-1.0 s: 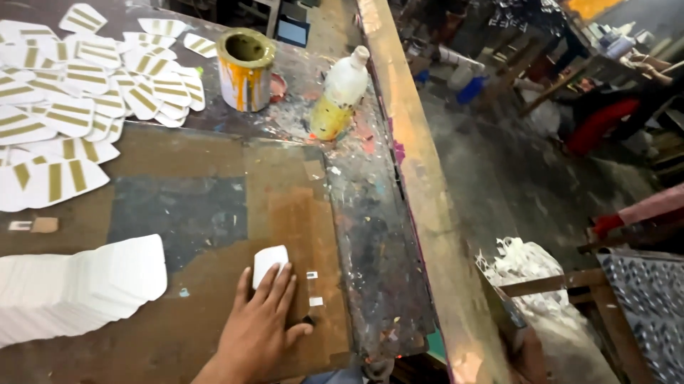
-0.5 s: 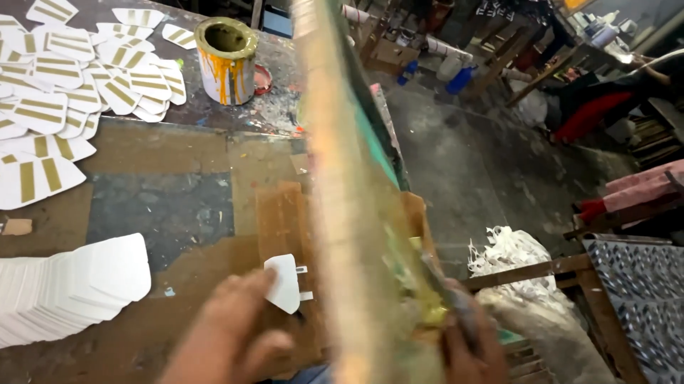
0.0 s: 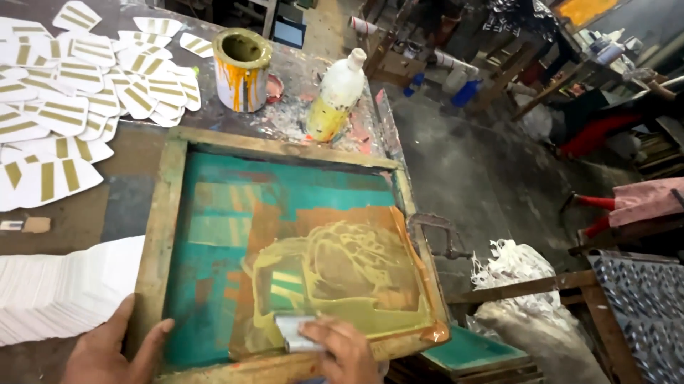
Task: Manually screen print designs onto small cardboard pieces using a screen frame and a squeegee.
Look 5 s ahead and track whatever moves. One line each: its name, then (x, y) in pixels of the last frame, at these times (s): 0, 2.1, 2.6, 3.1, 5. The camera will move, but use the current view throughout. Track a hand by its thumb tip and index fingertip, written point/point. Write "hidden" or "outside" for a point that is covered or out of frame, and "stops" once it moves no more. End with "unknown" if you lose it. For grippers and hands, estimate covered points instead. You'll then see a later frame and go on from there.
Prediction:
wooden screen frame with green mesh: (294, 256) hidden hidden (400, 219) hidden
small metal-handled squeegee: (299, 333) hidden hidden (477, 303) hidden
white cardboard piece: (118, 269) (128, 265) (283, 279) (306, 278) (227, 157)
left hand: (162, 327)/(127, 301) (213, 307)/(164, 273) (318, 339)/(297, 285) (316, 344)/(297, 281) (217, 203)/(205, 196)

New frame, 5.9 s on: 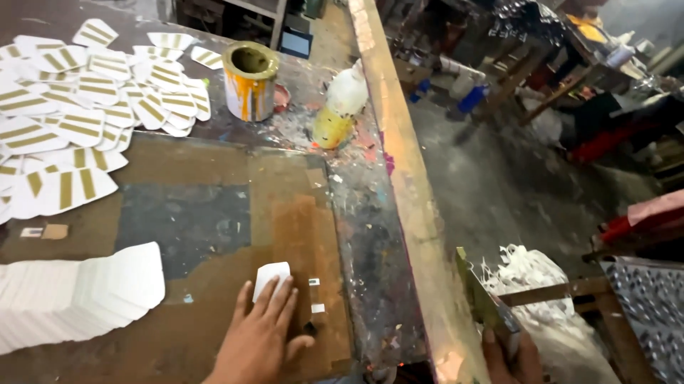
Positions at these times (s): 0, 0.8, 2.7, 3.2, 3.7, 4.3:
wooden screen frame with green mesh: (419, 213) (296, 245) hidden hidden (397, 223) (289, 261)
small metal-handled squeegee: (489, 304) (332, 328) hidden hidden (473, 310) (285, 323)
white cardboard piece: (271, 285) hidden outside hidden hidden hidden
white cardboard piece: (137, 275) (137, 275) (116, 274) (262, 279) (286, 290) hidden
left hand: (310, 338)/(292, 287) (135, 321)/(140, 291) (170, 300)/(125, 274) (300, 333)/(281, 280) (302, 364)/(287, 300) (159, 332)/(125, 305)
right hand: (488, 365)/(503, 341) (357, 358)/(342, 335) unknown

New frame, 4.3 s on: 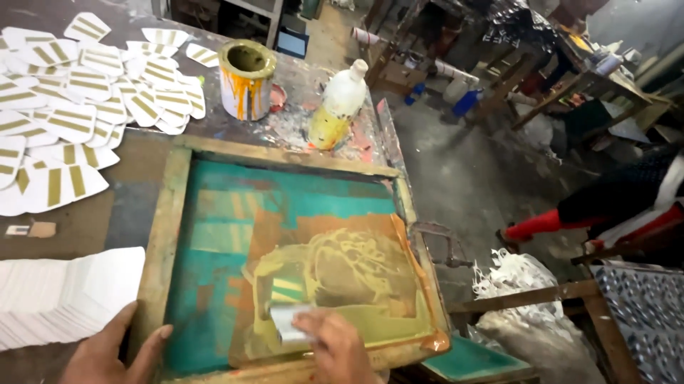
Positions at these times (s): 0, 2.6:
wooden screen frame with green mesh: (296, 261) (379, 222)
small metal-handled squeegee: (293, 322) (461, 308)
left hand: (167, 332)/(133, 304) (294, 349)/(277, 284)
right hand: (316, 339)/(299, 320) (446, 335)/(450, 307)

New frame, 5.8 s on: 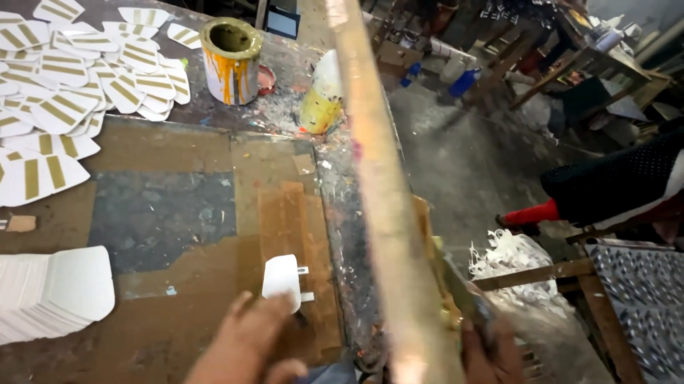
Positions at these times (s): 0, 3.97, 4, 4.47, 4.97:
wooden screen frame with green mesh: (390, 213) (346, 213) (346, 213) (265, 249) (264, 256)
small metal-handled squeegee: (468, 299) (420, 304) (420, 305) (275, 333) (260, 348)
left hand: (298, 364)/(281, 296) (259, 350)/(243, 282) (234, 345)/(222, 276) (131, 330)/(98, 300) (130, 342)/(96, 311)

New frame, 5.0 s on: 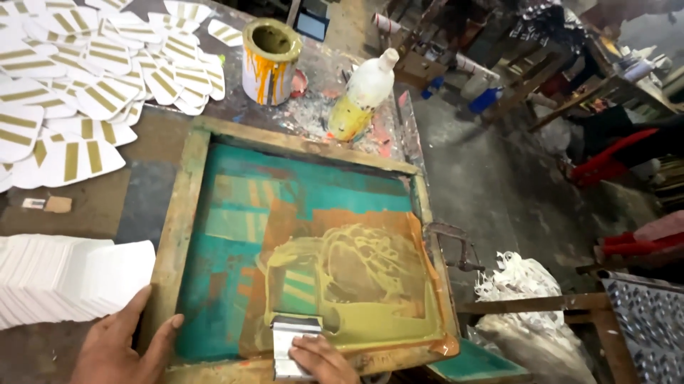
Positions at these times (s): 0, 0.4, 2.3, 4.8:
wooden screen frame with green mesh: (305, 254) (330, 232) (413, 220) hidden
small metal-handled squeegee: (295, 343) (379, 310) (495, 314) hidden
white cardboard piece: (123, 274) (123, 274) (320, 279) hidden
white cardboard piece: hidden hidden (153, 266) (233, 282)
left hand: (175, 324)/(146, 290) (189, 302)/(183, 263) (328, 354)/(313, 286) (281, 351)/(255, 301)
right hand: (306, 367)/(296, 349) (400, 339)/(399, 318) (490, 358)/(502, 330) unknown

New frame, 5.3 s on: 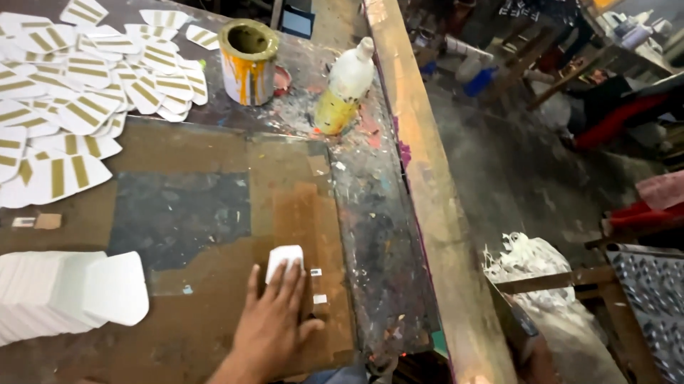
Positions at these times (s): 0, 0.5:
left hand: (320, 321)/(300, 268) (199, 324)/(203, 257)

